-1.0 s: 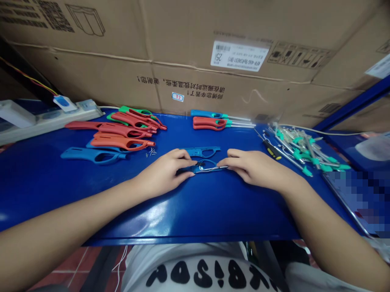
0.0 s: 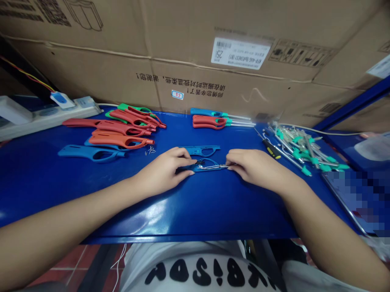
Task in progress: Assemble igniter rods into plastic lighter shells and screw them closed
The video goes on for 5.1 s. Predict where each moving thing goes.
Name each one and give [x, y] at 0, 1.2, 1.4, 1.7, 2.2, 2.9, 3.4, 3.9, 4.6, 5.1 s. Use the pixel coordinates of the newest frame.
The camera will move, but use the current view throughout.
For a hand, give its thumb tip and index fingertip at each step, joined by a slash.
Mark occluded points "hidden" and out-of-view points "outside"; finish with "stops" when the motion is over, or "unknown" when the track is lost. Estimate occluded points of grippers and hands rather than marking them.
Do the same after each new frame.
blue lighter shell half: [199, 165] [199, 166] [200, 166] [200, 167] [206, 176] [205, 184] [206, 186] [205, 185] [202, 181] [204, 181]
metal igniter rod with green tip: [227, 165] [230, 166] [231, 166] [230, 166] [224, 179] [227, 180] [226, 179] [218, 180] [223, 180] [223, 179]
left hand: [194, 171]/[201, 165] [193, 172]/[200, 166] [193, 172]/[201, 165] [194, 174]/[201, 164] [207, 183]/[212, 179] [207, 183]/[210, 180] [207, 183]/[210, 181] [206, 184]/[208, 182] [202, 187]/[210, 181] [201, 183]/[209, 181]
right hand: [233, 166]/[232, 170] [226, 167]/[230, 170] [220, 167]/[232, 169] [221, 166]/[234, 169] [217, 182]/[221, 182] [220, 182]/[216, 183] [220, 180]/[213, 184] [216, 180]/[212, 185] [216, 181]/[213, 183] [217, 182]/[212, 182]

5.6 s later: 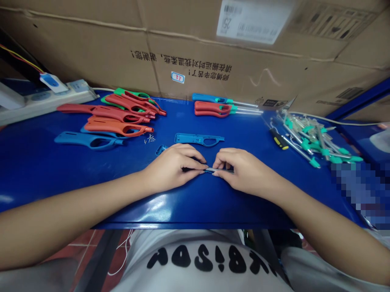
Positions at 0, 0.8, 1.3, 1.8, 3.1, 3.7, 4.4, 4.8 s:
blue lighter shell half: [205, 171] [157, 157] [201, 169] [205, 162] [207, 155] [206, 158] stops
metal igniter rod with green tip: [222, 170] [231, 169] [221, 166] [229, 163] [226, 158] [224, 160] stops
left hand: [204, 171]/[210, 171] [206, 172]/[208, 170] [206, 172]/[211, 164] [204, 172]/[211, 163] [199, 164]/[208, 158] [199, 166]/[204, 164] [200, 170]/[204, 169] [199, 169]/[205, 168]
right hand: [215, 171]/[216, 172] [228, 136]/[219, 141] [211, 167]/[216, 168] [224, 162]/[224, 162] [217, 158]/[215, 160] [219, 159]/[215, 162] [220, 162]/[218, 166] [220, 162]/[215, 166]

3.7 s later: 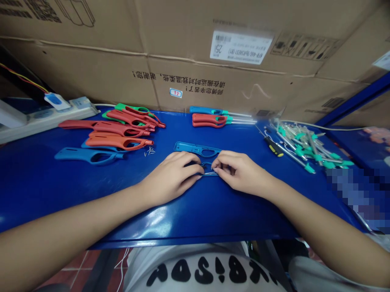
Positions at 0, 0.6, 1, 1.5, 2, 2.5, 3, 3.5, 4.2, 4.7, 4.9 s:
blue lighter shell half: [205, 169] [206, 171] [206, 171] [204, 172] [204, 174] [204, 178] [197, 179] [199, 181] [199, 182] [194, 188] [189, 192]
left hand: [199, 177]/[204, 175] [200, 181]/[204, 179] [199, 180]/[205, 179] [198, 179]/[203, 178] [199, 179]/[204, 181] [199, 181]/[204, 184] [199, 180]/[205, 178] [198, 180]/[203, 184] [196, 181]/[202, 186] [191, 191]/[202, 193] [194, 204]/[201, 195]
right hand: [218, 169]/[214, 172] [219, 172]/[217, 176] [219, 172]/[215, 176] [214, 178]/[212, 178] [215, 176]/[213, 180] [215, 181]/[212, 184] [211, 183]/[205, 183] [211, 181]/[206, 184] [211, 181]/[206, 184] [214, 184]/[210, 185] [215, 185]/[211, 187]

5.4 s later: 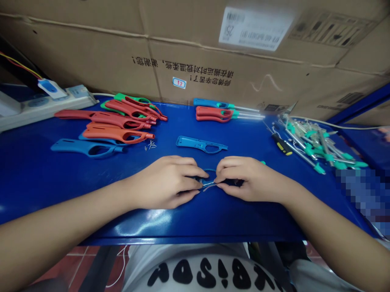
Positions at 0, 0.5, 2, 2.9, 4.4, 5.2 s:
blue lighter shell half: [204, 180] [204, 178] [207, 171] [207, 171] [196, 174] [194, 175]
metal igniter rod with green tip: [232, 180] [219, 182] [252, 175] [252, 175] hidden [271, 173]
green plastic trigger: hidden hidden hidden [295, 120] [207, 173] [206, 173]
left hand: [199, 191]/[203, 191] [200, 187]/[199, 188] [197, 182]/[205, 178] [195, 181]/[205, 177] [198, 180]/[204, 170] [198, 179]/[202, 172]
right hand: [222, 184]/[217, 188] [221, 184]/[222, 189] [274, 131]/[265, 120] [292, 123]/[298, 126] [217, 177]/[216, 178] [218, 177]/[216, 179]

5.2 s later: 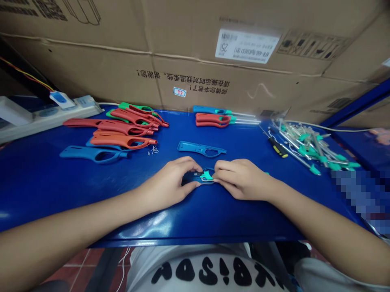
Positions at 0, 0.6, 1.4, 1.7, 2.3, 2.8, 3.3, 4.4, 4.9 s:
blue lighter shell half: [195, 178] [194, 178] [203, 178] [205, 177] [206, 176] [207, 174] [207, 176] [211, 172] [205, 173]
metal igniter rod with green tip: [267, 174] [265, 174] hidden hidden [232, 174] [229, 175] [229, 175] [264, 170] [264, 170]
left hand: [199, 182]/[203, 175] [199, 182]/[204, 175] [200, 183]/[211, 174] [200, 185]/[209, 177] [201, 183]/[210, 176] [198, 188]/[209, 181] [195, 193]/[206, 185] [193, 184]/[208, 179] [210, 178]/[215, 164]
right hand: [217, 179]/[216, 181] [218, 180]/[217, 183] [218, 180]/[216, 180] [217, 184]/[216, 180] [221, 177]/[220, 177] [222, 181]/[222, 181] [220, 179]/[222, 179] [291, 136]/[293, 136] [224, 154]/[225, 152]

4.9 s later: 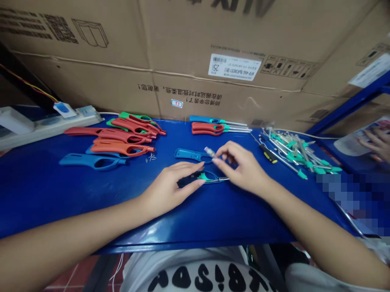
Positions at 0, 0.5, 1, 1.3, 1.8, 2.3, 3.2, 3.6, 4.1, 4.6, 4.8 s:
small white-tipped metal igniter part: [210, 152] [194, 170] [197, 170] [195, 173] [197, 174] [195, 176] [194, 178] [194, 179] [193, 179] [194, 178] [196, 178]
left hand: [204, 183]/[209, 169] [201, 175]/[200, 178] [199, 177]/[194, 182] [199, 178]/[198, 177] [200, 180]/[200, 179] [201, 181]/[201, 179] stops
right hand: [217, 160]/[219, 158] [204, 183]/[203, 179] [207, 179]/[207, 181] [206, 176]/[210, 176] [207, 177]/[210, 177] [207, 174]/[211, 176] [207, 176]/[210, 176] stops

